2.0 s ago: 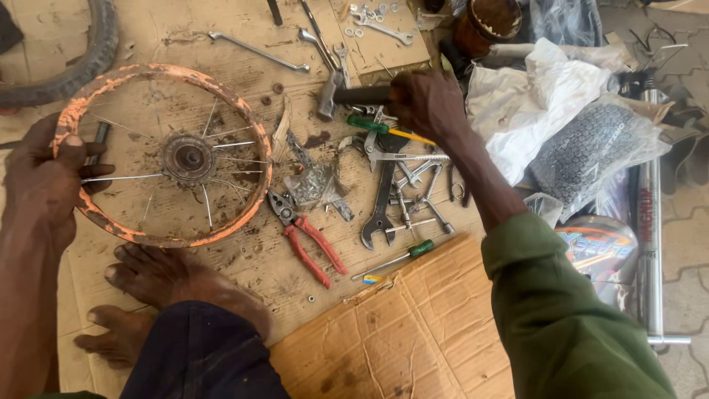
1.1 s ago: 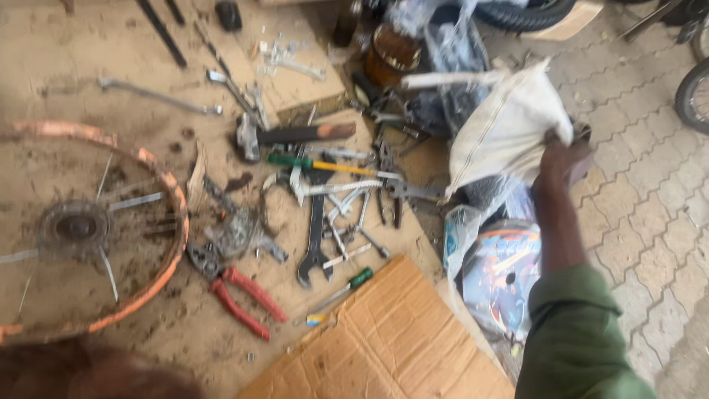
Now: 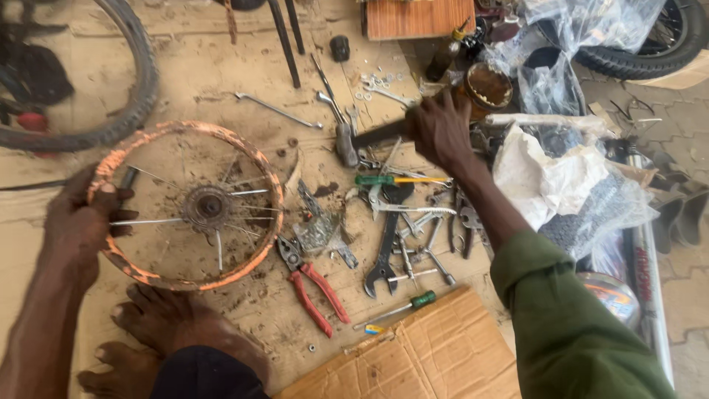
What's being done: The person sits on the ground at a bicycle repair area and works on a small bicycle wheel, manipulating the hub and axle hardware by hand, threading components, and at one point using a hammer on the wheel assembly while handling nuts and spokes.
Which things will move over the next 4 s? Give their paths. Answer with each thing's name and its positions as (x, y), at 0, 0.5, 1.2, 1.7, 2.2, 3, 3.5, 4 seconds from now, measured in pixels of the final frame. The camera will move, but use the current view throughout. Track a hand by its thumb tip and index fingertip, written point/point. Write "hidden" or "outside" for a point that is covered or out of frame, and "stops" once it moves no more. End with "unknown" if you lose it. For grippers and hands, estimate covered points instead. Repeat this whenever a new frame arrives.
small orange bicycle wheel: (186, 206) (167, 193) (180, 195) (196, 195) (212, 208) stops
small clear plastic bag of parts: (318, 231) (318, 231) (318, 231) (332, 228) (353, 226) (324, 204) (327, 194) (327, 193)
left hand: (112, 189)/(113, 164) (88, 179)/(91, 156) (97, 180)/(103, 155) (159, 181)/(115, 149) (307, 241)/(309, 207) (315, 195)/(307, 200) (320, 204)/(328, 194) (328, 211)/(334, 203)
right hand: (407, 127)/(412, 124) (385, 228)/(381, 191) (388, 235)/(380, 221) (338, 244)/(330, 235) (357, 226)/(358, 223) (357, 260)/(344, 252) (365, 197)/(362, 191) (354, 186)/(354, 172)

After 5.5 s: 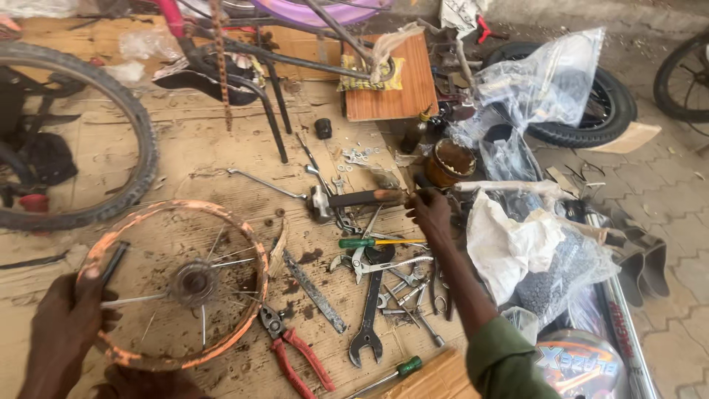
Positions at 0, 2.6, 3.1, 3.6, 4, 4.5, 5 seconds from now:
small orange bicycle wheel: (175, 285) (183, 275) (178, 272) (171, 250) (157, 273) (164, 288) (166, 288)
round silver spoke wrench: hidden hidden hidden (292, 226) (204, 258) (169, 276) (151, 278)
left hand: (95, 272)/(97, 281) (69, 259)/(94, 259) (85, 238)/(112, 240) (108, 259)/(91, 248) (107, 300)/(70, 255) (87, 294)/(84, 283) (78, 287)/(93, 288)

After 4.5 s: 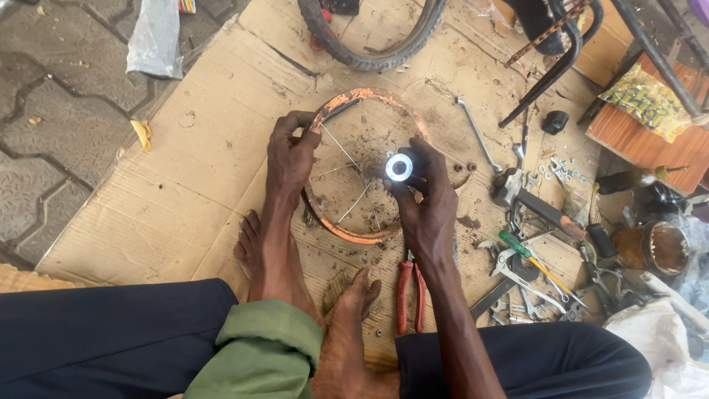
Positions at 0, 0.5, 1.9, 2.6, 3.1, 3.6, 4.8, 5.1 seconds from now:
small orange bicycle wheel: (366, 166) (369, 168) (378, 169) (380, 170) stops
round silver spoke wrench: (399, 167) (374, 155) (345, 136) (345, 139) stops
left hand: (319, 128)/(317, 117) (318, 118)/(320, 125) (325, 117)/(324, 130) (328, 115)/(326, 131) (329, 116)/(329, 131) (330, 117)/(326, 125) (334, 118)/(327, 135) (332, 120)/(328, 136)
right hand: (387, 183)/(412, 143) (357, 166)/(374, 141) (349, 141)/(351, 137) (343, 147)/(354, 145) (347, 146)/(354, 144) (339, 155)/(348, 135) (341, 147)/(353, 142) (344, 147)/(355, 144)

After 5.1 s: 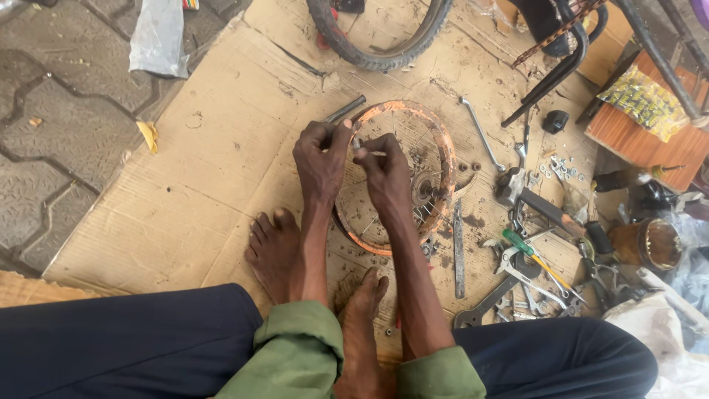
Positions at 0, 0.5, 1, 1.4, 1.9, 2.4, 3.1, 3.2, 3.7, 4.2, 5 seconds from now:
small orange bicycle wheel: (394, 177) (393, 179) (390, 182) (390, 160) (387, 162) (393, 168) (396, 171) stops
round silver spoke wrench: (357, 144) (356, 146) (375, 143) (374, 119) (354, 121) (356, 124) (364, 127) stops
left hand: (344, 123)/(339, 139) (344, 122)/(337, 140) (371, 118)/(368, 105) (356, 140)/(355, 92) (344, 114)/(346, 101) (349, 122)/(347, 109) (353, 126)/(355, 108) (354, 124)/(357, 107) (362, 126)/(365, 111) stops
right hand: (355, 149)/(366, 147) (351, 157)/(361, 155) (366, 149)/(385, 143) (366, 129)/(380, 112) (349, 132)/(354, 106) (348, 121)/(355, 124) (362, 119)/(371, 119) (361, 121)/(371, 121) (365, 128)/(372, 131) (365, 131)/(370, 123) (361, 138)/(372, 125)

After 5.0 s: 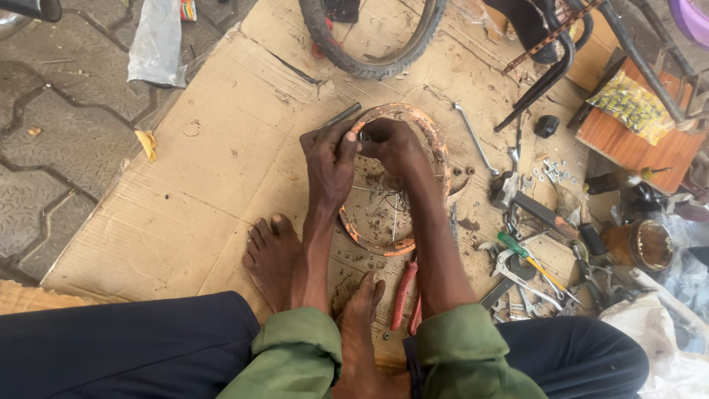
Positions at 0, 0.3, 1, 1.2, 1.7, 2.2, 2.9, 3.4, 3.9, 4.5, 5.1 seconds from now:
right hand: (357, 144)/(367, 132) (360, 133)/(369, 127) (362, 149)/(374, 129) (366, 144)/(369, 133) (368, 125)/(365, 132) (367, 135)/(365, 128) (373, 128)/(372, 128) (378, 137)/(376, 128) (370, 137)/(377, 126) stops

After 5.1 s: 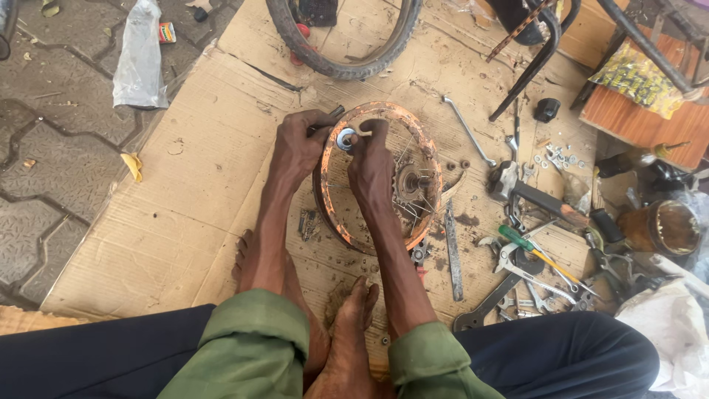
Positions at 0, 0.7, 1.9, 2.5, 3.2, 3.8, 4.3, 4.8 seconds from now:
small orange bicycle wheel: (379, 178) (379, 180) (379, 181) (378, 181) (380, 179) (379, 180) (351, 179) (345, 186)
round silver spoke wrench: (347, 139) (347, 140) (347, 138) (348, 140) (347, 141) (356, 135) (473, 179) hidden
left hand: (335, 129)/(335, 123) (335, 127)/(337, 121) (331, 131)/(335, 122) (332, 134)/(334, 126) (330, 130)/(336, 121) (328, 128)/(329, 123) (315, 140)/(310, 139) (303, 135)/(304, 130)
right hand: (354, 136)/(363, 127) (353, 137)/(360, 129) (343, 146)/(351, 124) (338, 151)/(355, 127) (354, 141)/(363, 128) (353, 138)/(359, 142) (500, 165)/(479, 156) (578, 209)/(590, 206)

